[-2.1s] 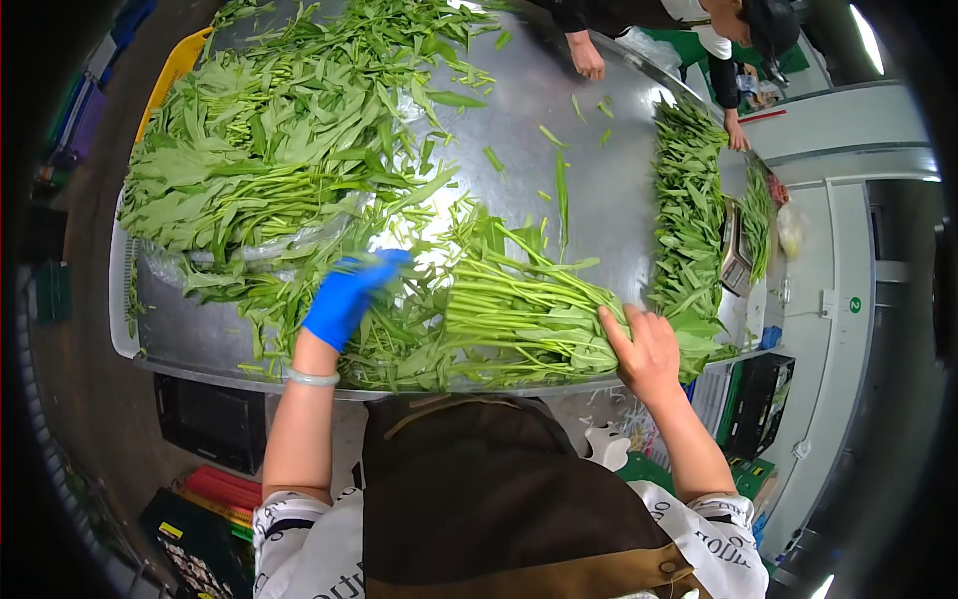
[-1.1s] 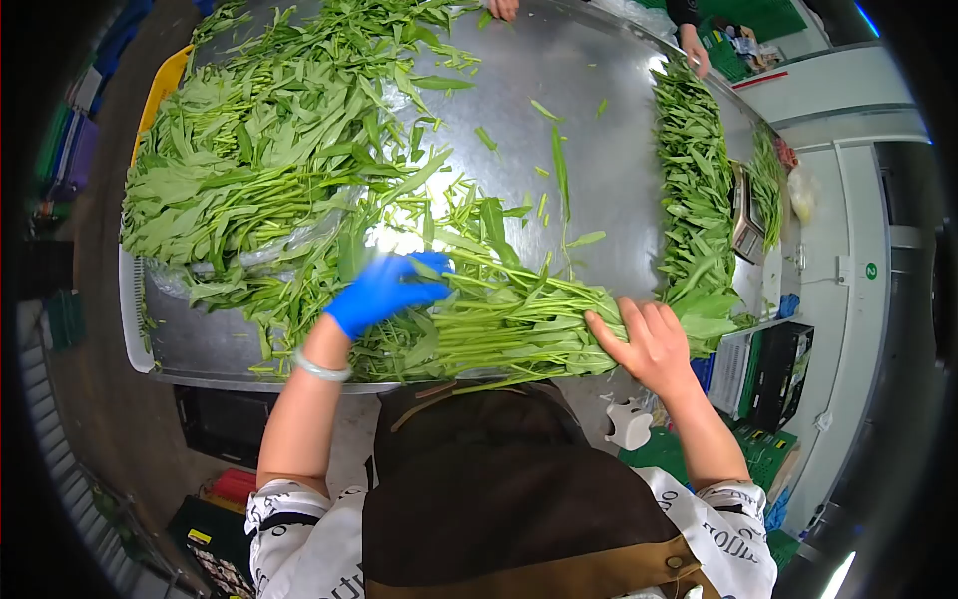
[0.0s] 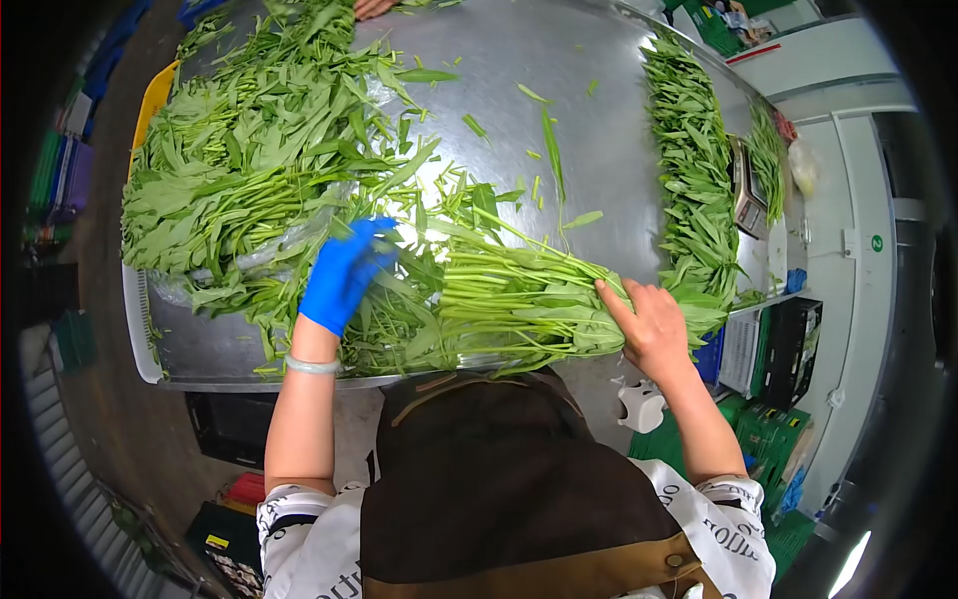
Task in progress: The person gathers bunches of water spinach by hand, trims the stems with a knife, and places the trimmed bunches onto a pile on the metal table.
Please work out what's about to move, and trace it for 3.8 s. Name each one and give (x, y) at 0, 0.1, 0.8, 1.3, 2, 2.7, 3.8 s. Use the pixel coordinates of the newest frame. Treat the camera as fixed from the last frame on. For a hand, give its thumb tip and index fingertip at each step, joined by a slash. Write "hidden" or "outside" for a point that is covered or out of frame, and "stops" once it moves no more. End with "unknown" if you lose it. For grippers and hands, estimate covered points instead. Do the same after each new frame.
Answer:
bunch of water spinach: (551, 304) (545, 307) (548, 320) (559, 303) (574, 315) (569, 335) (561, 333)
left hand: (383, 243)/(397, 230) (434, 292)/(453, 279) (434, 272)/(450, 274) (488, 285)/(492, 277) (413, 241)/(416, 227) (433, 248)/(434, 230) (383, 228)/(389, 218)
right hand: (628, 318)/(599, 283) (620, 319)/(589, 285) (609, 340)/(598, 289) (601, 343)/(599, 284) (603, 384)/(590, 333) (598, 404)/(579, 355) (596, 405)/(571, 357)

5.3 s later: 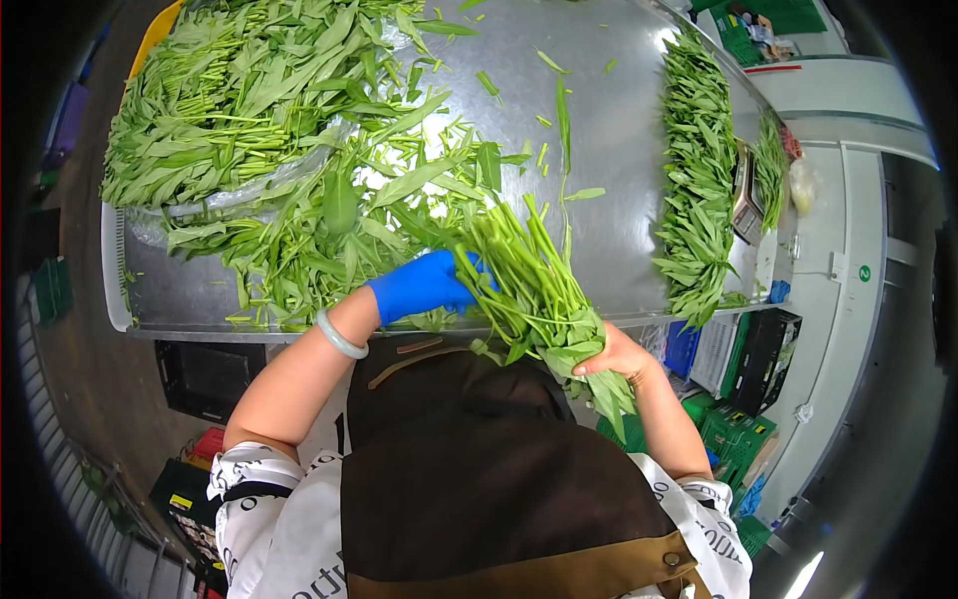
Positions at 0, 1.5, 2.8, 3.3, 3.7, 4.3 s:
bunch of water spinach: (546, 302) (575, 311) (564, 312) (557, 312) (567, 298) (489, 252)
left hand: (479, 298)/(488, 288) (494, 299)/(510, 277) (532, 284)/(538, 271) (516, 250)/(530, 234) (423, 186)/(412, 173) (504, 221)/(521, 170)
right hand: (575, 378)/(557, 328) (602, 395)/(577, 353) (585, 385)/(562, 326) (581, 386)/(556, 332) (590, 380)/(569, 316) (492, 349)/(531, 268)

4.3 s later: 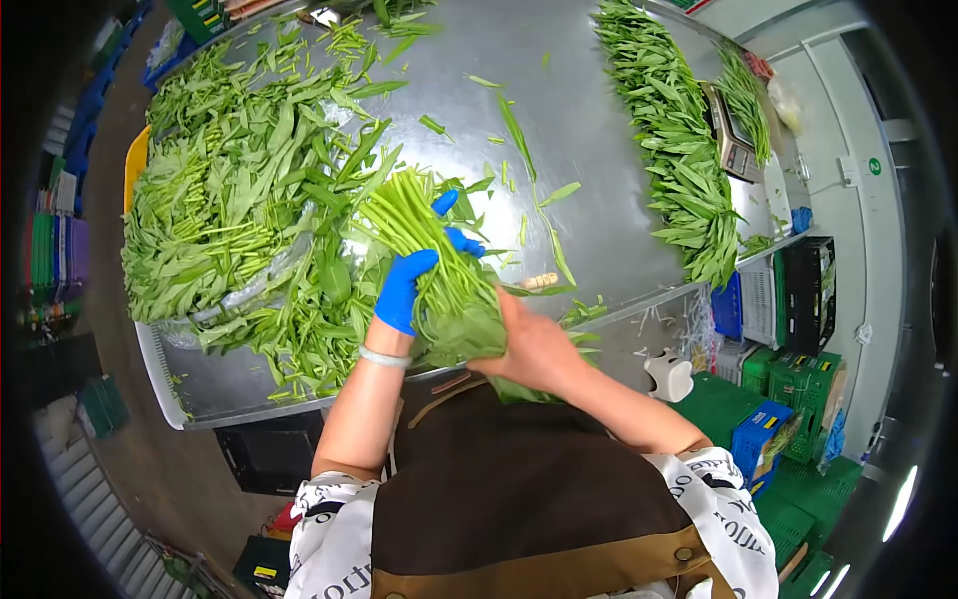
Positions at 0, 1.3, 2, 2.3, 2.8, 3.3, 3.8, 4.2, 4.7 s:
bunch of water spinach: (446, 285) (430, 334) (435, 335) (437, 332) (442, 336) (445, 339) (448, 347) (444, 337) (440, 335)
leafy water spinach sprig: hidden hidden (536, 206) (513, 247) (518, 269) (545, 260) (637, 187) hidden hidden
left hand: (436, 256)/(454, 202) (450, 284)/(472, 262) (448, 275)/(504, 262) (450, 261)/(499, 261) (437, 285)/(476, 274) (448, 296)/(480, 282) (444, 310)/(498, 303) (439, 297)/(487, 295) (435, 288)/(477, 282)
right hand: (480, 370)/(498, 286) (485, 293)/(490, 278) (558, 222)/(559, 222) (525, 273)/(531, 260) (518, 320)/(515, 301) (528, 297)/(518, 282) (639, 190)/(630, 177) (520, 298)/(510, 255) (558, 252)/(539, 216)

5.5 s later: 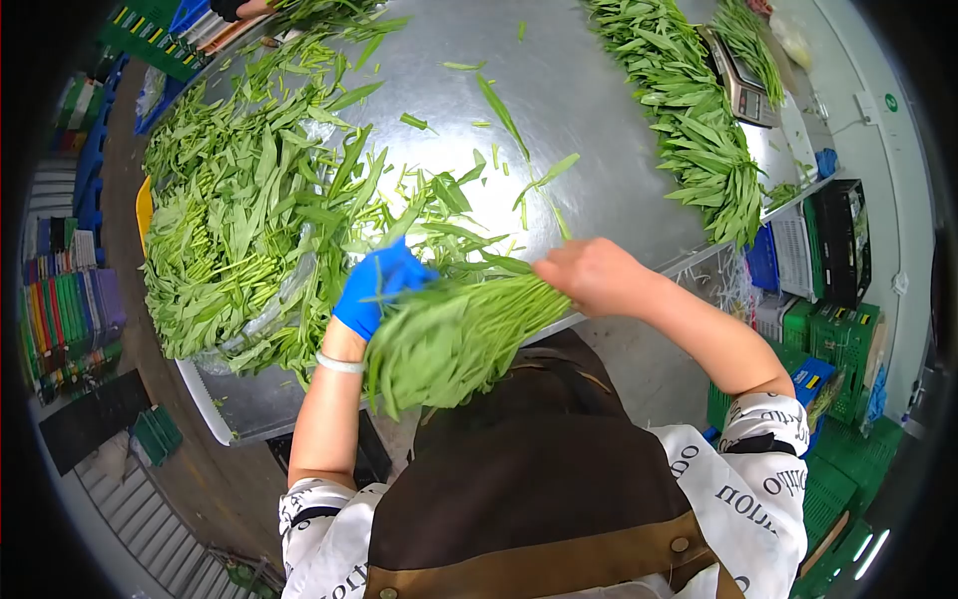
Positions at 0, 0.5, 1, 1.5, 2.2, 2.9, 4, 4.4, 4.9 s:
bunch of water spinach: (464, 326) (538, 171) (521, 204) (505, 216) (477, 238) (490, 233) (494, 232) (492, 228) (521, 198)
left hand: (381, 240)/(411, 251) (429, 266)/(425, 274) (485, 315)/(497, 301) (484, 306)/(496, 298) (483, 288)/(495, 285) (465, 298)/(477, 285) (476, 302)/(480, 282) (469, 288)/(482, 278) (458, 283)/(465, 260)
right hand: (569, 285)/(554, 271) (552, 278)/(523, 264) (533, 289)/(514, 285) (516, 316)/(511, 308) (500, 298)/(488, 298) (532, 284)/(516, 283) (517, 296)/(510, 279) (511, 296)/(508, 276) (526, 288)/(527, 260)

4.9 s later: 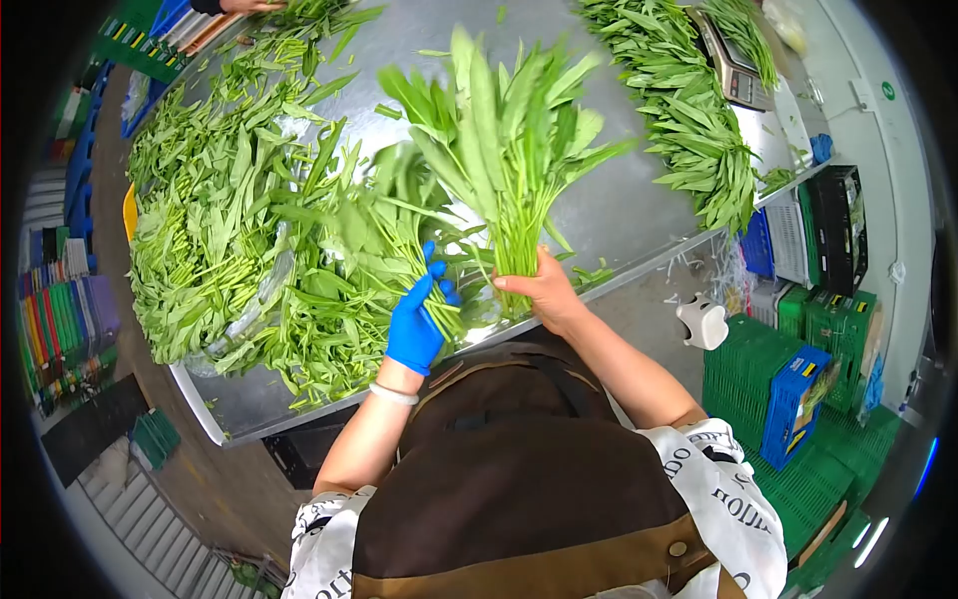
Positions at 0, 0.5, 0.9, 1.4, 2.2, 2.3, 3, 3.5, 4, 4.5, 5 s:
bunch of water spinach: (494, 187) (490, 209) (504, 189) (478, 192) (446, 242) (445, 236) (428, 236) (438, 233) (440, 248) (423, 207) (407, 191)
left hand: (431, 279)/(439, 254) (458, 296)/(452, 283) (405, 265)/(399, 256) (454, 259)/(444, 251) (459, 289)/(471, 287) (452, 289)/(468, 288) (432, 285)/(437, 275) (451, 287)/(462, 281) (469, 306)/(472, 291) (453, 303)/(447, 280) (460, 293)/(453, 265)
right hand: (500, 283)/(502, 253) (491, 267)/(496, 245) (497, 274)/(503, 248) (486, 276)/(494, 254) (472, 304)/(467, 296) (486, 290)/(481, 290) (559, 229)/(551, 218) (475, 285)/(476, 292) (455, 335)/(460, 305) (476, 328)/(492, 303) (524, 278)/(540, 266)

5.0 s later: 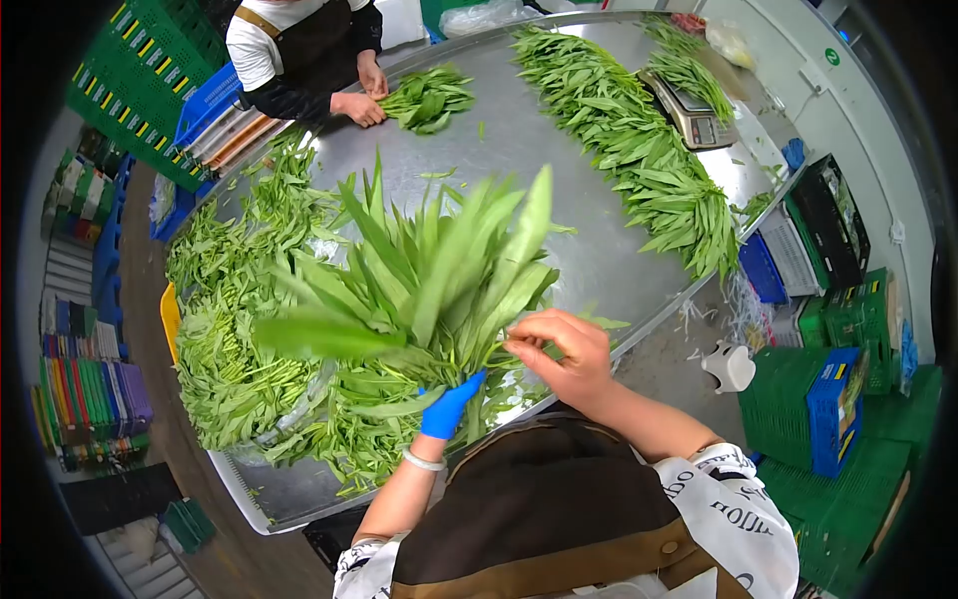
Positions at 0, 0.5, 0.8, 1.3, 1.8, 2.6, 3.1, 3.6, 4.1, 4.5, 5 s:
bunch of water spinach: (427, 299) (418, 300) (414, 306) (384, 307) (373, 294) (561, 243) (655, 206) (432, 234) (540, 170) stops
long-leaved water spinach stalk: hidden (483, 257) (455, 312) (548, 330) (501, 358) hidden hidden hidden hidden hidden hidden
loose leaf and stem trimmings: hidden hidden hidden hidden hidden hidden (430, 328) (430, 328) (430, 328) (462, 343) (441, 410)
left hand: (479, 376)/(471, 355) (473, 382)/(467, 363) (462, 385)/(460, 368) (425, 394)/(420, 370) (422, 386)/(412, 356) (532, 332)/(522, 291) (564, 337)/(560, 297) (552, 338)/(550, 312) (542, 326)/(539, 312) (473, 294)/(452, 263) (412, 409)/(395, 390)
right hand: (511, 349)/(520, 338) (487, 273)/(500, 264) (485, 345)/(484, 335) (570, 339)/(566, 321) (506, 409)/(501, 390) (548, 323)/(507, 283) (605, 249)/(604, 252) (535, 219)/(526, 205) (592, 161)/(572, 141) (569, 331)/(558, 317) (551, 345)/(541, 333)

